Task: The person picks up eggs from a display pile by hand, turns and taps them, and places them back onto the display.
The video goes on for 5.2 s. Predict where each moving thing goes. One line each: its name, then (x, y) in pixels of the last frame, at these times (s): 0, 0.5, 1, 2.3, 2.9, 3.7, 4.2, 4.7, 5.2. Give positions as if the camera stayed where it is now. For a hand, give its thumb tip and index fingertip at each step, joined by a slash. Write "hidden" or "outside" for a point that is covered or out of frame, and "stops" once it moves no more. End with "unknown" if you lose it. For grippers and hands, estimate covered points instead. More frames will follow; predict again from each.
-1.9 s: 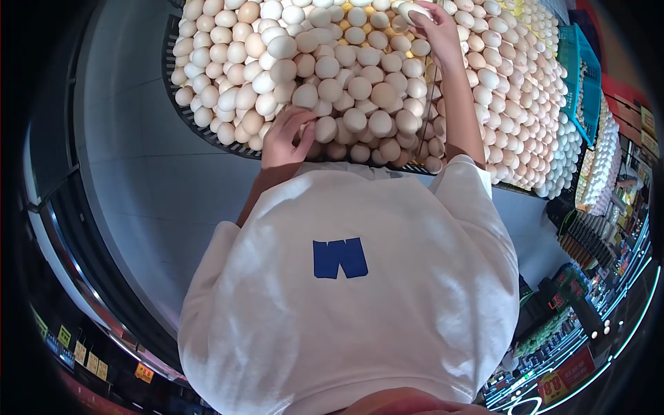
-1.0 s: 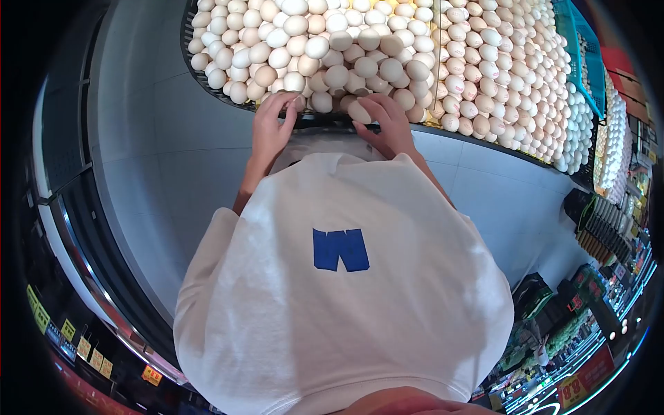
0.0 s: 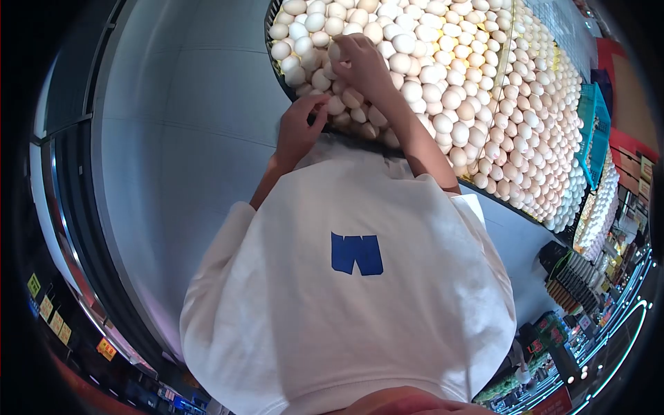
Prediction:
cream egg: (337, 51) (317, 37) (351, 58) (398, 16) hidden hidden hidden hidden hidden
white egg: hidden hidden hidden hidden (435, 24) (364, 53) (351, 59) (352, 73) (352, 48)
left hand: (324, 108)/(325, 98) (266, 59)/(271, 53) (286, 26)/(292, 22) outside outside outside outside outside outside
right hand: (333, 61)/(337, 39) (325, 50)/(314, 30) (347, 71)/(349, 65) (406, 21)/(412, 22) (427, 18)/(439, 25) (358, 43)/(378, 54) (341, 52)/(362, 59) (345, 60)/(362, 79) (344, 42)/(359, 48)

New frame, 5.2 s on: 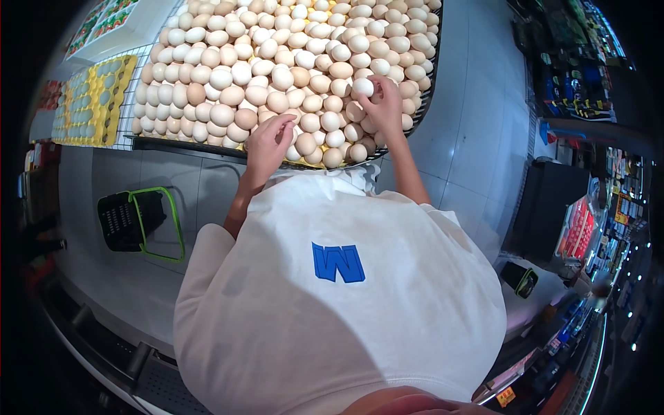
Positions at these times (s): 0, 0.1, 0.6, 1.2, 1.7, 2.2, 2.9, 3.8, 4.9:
cream egg: (282, 78) (282, 78) (282, 78) (282, 78) (284, 77) (347, 106) (377, 92) stops
off-white egg: (242, 73) (242, 73) (242, 73) (242, 73) (242, 73) (242, 73) (242, 73) (240, 74) (319, 105)
left hand: (290, 125)/(292, 116) (291, 126)/(294, 117) (288, 127)/(290, 119) (285, 121)/(286, 112) (288, 87)/(287, 68) (352, 113)/(349, 96) (349, 116)/(350, 107) (255, 84)/(253, 74) (322, 115)/(330, 88)
right hand: (360, 94)/(369, 81) (355, 90)/(363, 76) (352, 91)/(361, 72) (349, 88)/(356, 74) (333, 130)/(335, 122) (345, 129)/(357, 108) (373, 99)/(383, 88) (352, 114)/(356, 104) (330, 130)/(337, 114)

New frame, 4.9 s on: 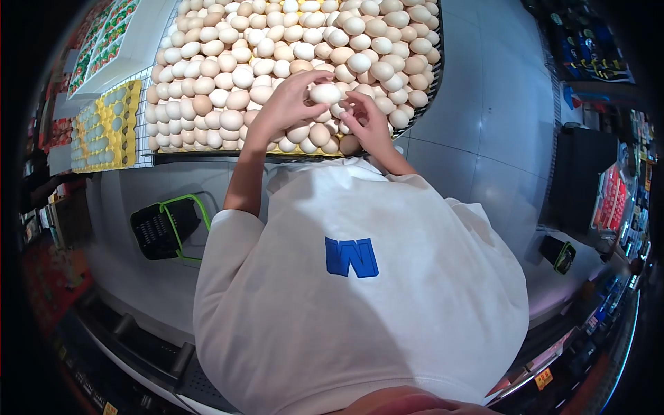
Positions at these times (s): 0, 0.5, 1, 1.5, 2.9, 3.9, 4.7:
off-white egg: (326, 94) (383, 97) (384, 91) (383, 91) (379, 89) hidden (379, 89)
light brown egg: (283, 98) (283, 98) (283, 98) (283, 98) (283, 99) (357, 91) (366, 118)
left hand: (327, 105)/(330, 76) (358, 107)/(363, 85) (342, 107)/(344, 91) (324, 106)/(326, 94) (285, 103)/(284, 88) (330, 101)/(328, 84) (286, 119)/(284, 109)
right hand: (339, 118)/(344, 100) (378, 102)/(392, 93) (374, 99)/(393, 91) (378, 102)/(392, 88) (375, 99)/(388, 87) (353, 107)/(361, 84) (364, 129)/(373, 111)

